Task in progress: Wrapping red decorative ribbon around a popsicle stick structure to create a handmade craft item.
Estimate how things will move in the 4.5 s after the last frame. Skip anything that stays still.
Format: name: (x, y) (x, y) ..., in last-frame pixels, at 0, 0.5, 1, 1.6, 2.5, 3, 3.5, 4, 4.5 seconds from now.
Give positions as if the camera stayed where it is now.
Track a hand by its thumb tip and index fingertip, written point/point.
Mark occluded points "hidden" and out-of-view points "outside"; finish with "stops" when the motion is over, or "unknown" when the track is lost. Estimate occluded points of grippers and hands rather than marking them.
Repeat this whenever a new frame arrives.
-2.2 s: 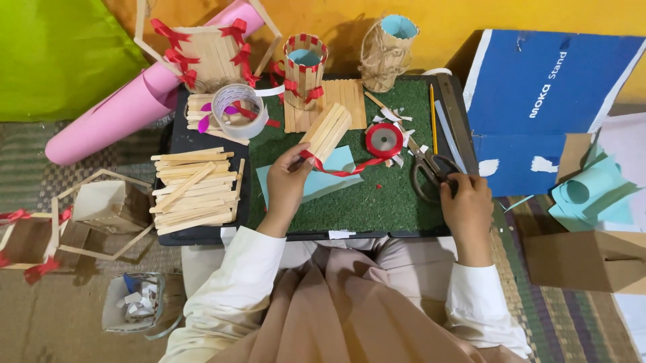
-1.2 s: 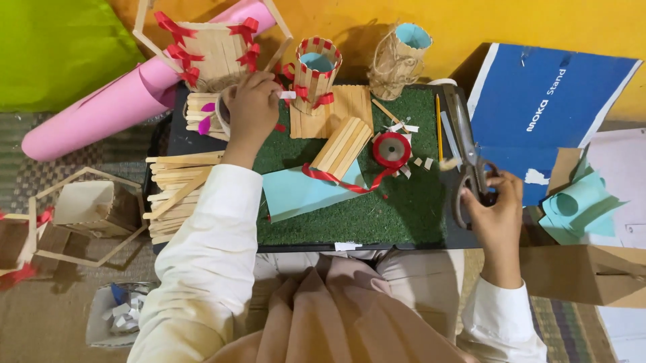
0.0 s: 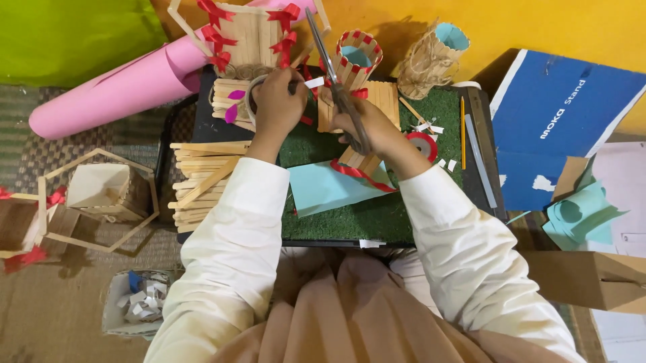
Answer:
metal scissors with dark handles: (336, 89) (363, 122) (352, 114) (358, 113) (401, 112) (396, 142) (406, 176) (441, 160) (453, 168)
small piece of white tape: hidden hidden hidden hidden (384, 48) (363, 96) (371, 137) (379, 155) (386, 171)
left hand: (303, 86)/(303, 83) (298, 76)/(300, 74) (308, 78)/(310, 78) (310, 78)/(309, 76) (304, 91)/(308, 86) (306, 87)/(284, 44) (369, 146)/(373, 136) (368, 133)/(363, 135) (381, 174)/(377, 150)
right hand: (325, 118)/(327, 115) (353, 152)/(385, 137) (337, 143)/(372, 127) (345, 140)/(373, 123) (387, 132)/(410, 127) (390, 170)/(413, 148) (410, 197)/(432, 176) (434, 188)/(465, 176) (404, 173)/(405, 152)

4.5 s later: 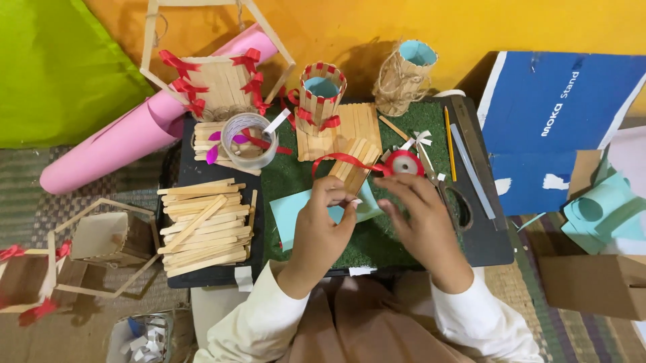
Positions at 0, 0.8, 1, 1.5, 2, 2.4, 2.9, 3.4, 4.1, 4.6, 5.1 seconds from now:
popsicle stick tube with red ribbon band: (354, 165) (354, 165) (343, 182) (344, 175) (358, 157) (340, 154) (350, 148) (381, 135) (375, 124) (368, 120) (375, 127)
left hand: (352, 205)/(343, 183) (305, 180)/(301, 158) (328, 206)/(304, 173) (319, 192)/(316, 187) (321, 176)/(324, 171) (315, 176)/(314, 171) (313, 176)/(319, 164) (355, 174)/(355, 178) (346, 158)/(350, 168) (347, 162)/(348, 163) (348, 164)/(350, 169)
right hand: (378, 200)/(375, 181) (385, 181)/(382, 163) (349, 168)/(346, 153) (356, 175)/(354, 164) (370, 200)/(363, 199) (370, 193)/(368, 207) (358, 186)/(357, 198) (364, 181)/(362, 189) (361, 180)/(366, 186) (363, 178)/(368, 184) (364, 182)/(370, 190)

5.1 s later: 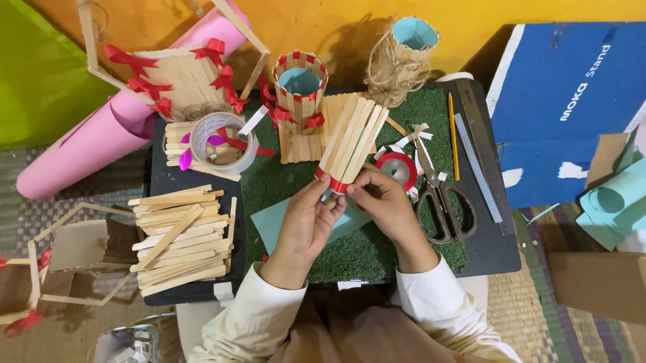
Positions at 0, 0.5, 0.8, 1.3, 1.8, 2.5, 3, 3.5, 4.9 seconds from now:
popsicle stick tube with red ribbon band: (351, 142) (349, 138) (342, 138) (330, 134) (322, 134) (311, 135) (316, 137) (314, 143) (314, 142)
metal scissors with dark handles: (434, 186) (434, 186) (434, 186) (434, 185) (488, 193) (370, 258) (366, 259) (364, 257) (360, 259)
left hand: (328, 175)/(331, 180) (341, 184)/(341, 178) (337, 183)/(338, 176) (332, 185)/(328, 170) (326, 182)/(323, 168) (316, 191)/(325, 183) (321, 193)/(330, 188) (323, 202)/(333, 203) (324, 199)/(332, 189)
right hand: (349, 192)/(357, 200) (353, 191)/(359, 198) (354, 188)/(358, 192) (432, 217)/(460, 207) (470, 227)/(490, 215) (386, 282)/(357, 274) (373, 278)/(354, 273) (372, 288)/(354, 267) (366, 301)/(354, 265)

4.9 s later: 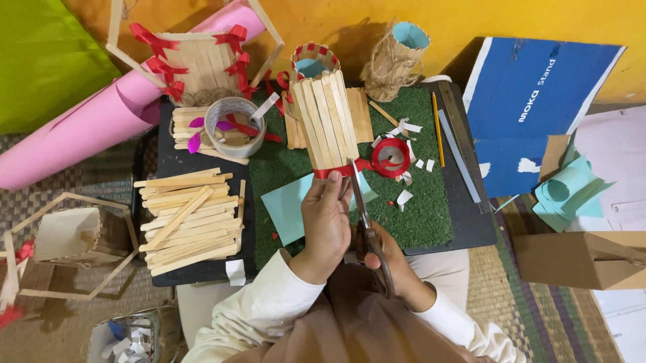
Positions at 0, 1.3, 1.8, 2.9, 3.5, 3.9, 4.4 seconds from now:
popsicle stick tube with red ribbon band: (326, 122) (292, 271) (319, 257) (363, 145) (351, 135) (364, 154) (367, 160)
metal scissors with dark handles: (367, 227) (431, 163) stops
small piece of white tape: hidden hidden (401, 188) (358, 163) (368, 148) (359, 151) (377, 148)
left hand: (335, 173)/(340, 166) (310, 231)/(322, 237) (360, 229)/(389, 190) (341, 166)/(341, 180) (331, 165)/(334, 179) (341, 170)/(341, 186) (336, 171)/(342, 183)
right hand: (373, 265)/(355, 240) (412, 191)/(401, 181) (407, 182)/(399, 172) (356, 170)/(355, 164) (364, 163)/(367, 149) (353, 173)/(360, 152) (367, 169)/(378, 150)

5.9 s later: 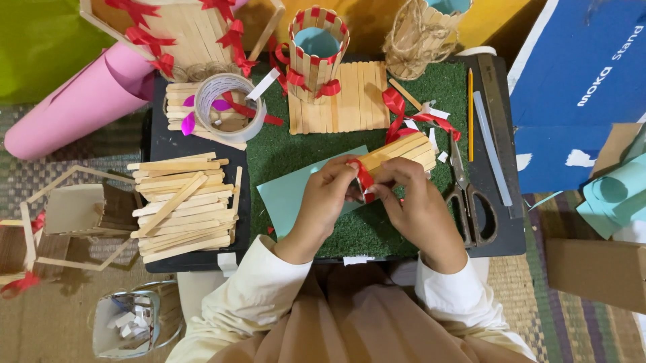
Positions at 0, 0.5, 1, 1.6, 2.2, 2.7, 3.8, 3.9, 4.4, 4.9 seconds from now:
popsicle stick tube with red ribbon band: (396, 162) (400, 177) (396, 185) (390, 184) (390, 184) (389, 184) (395, 182) (396, 182) (390, 178) (385, 173)
small piece of white tape: (370, 189) hidden hidden hidden (369, 187) hidden (364, 175) (362, 173) (363, 176) (366, 170)
left hand: (355, 164)/(362, 170) (357, 168)/(364, 187) (372, 185)/(375, 176) (362, 176)/(364, 174) (364, 176)/(372, 175) (363, 175)/(372, 176) (362, 192)/(374, 178) (360, 190)/(371, 176) (361, 186)/(368, 176) (367, 178)/(366, 170)
right hand: (377, 185)/(385, 165) (369, 190)/(380, 167) (392, 148)/(422, 112) (389, 173)/(385, 181) (377, 183)/(389, 160) (374, 183)/(381, 165) (369, 178)/(371, 170) (369, 177)/(370, 169) (364, 176)/(388, 149) (385, 175)/(376, 171)

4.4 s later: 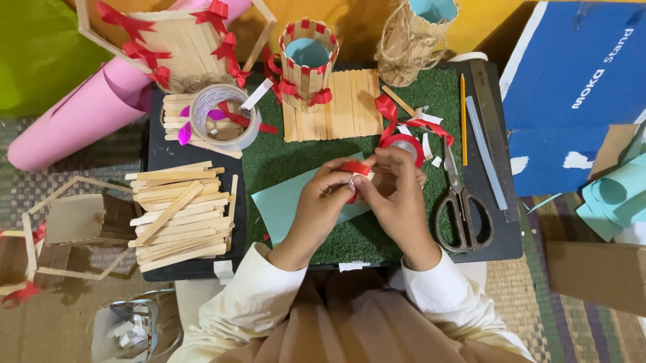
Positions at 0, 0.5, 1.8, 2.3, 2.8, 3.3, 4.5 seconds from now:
small piece of white tape: (354, 178) (357, 172) (380, 185) (379, 183) (379, 184) (380, 183) (386, 187)
left hand: (354, 188)/(361, 178) (358, 180)/(357, 172) (377, 204)/(380, 193) (376, 203)/(381, 193) (377, 202)/(381, 192) (378, 204)/(383, 193) (381, 208)/(387, 198)
right hand: (356, 179)/(378, 152) (376, 177)/(366, 174) (388, 191)/(384, 187) (388, 190)/(381, 184) (387, 191)/(380, 185) (390, 188)/(384, 188) (394, 189)/(390, 191)

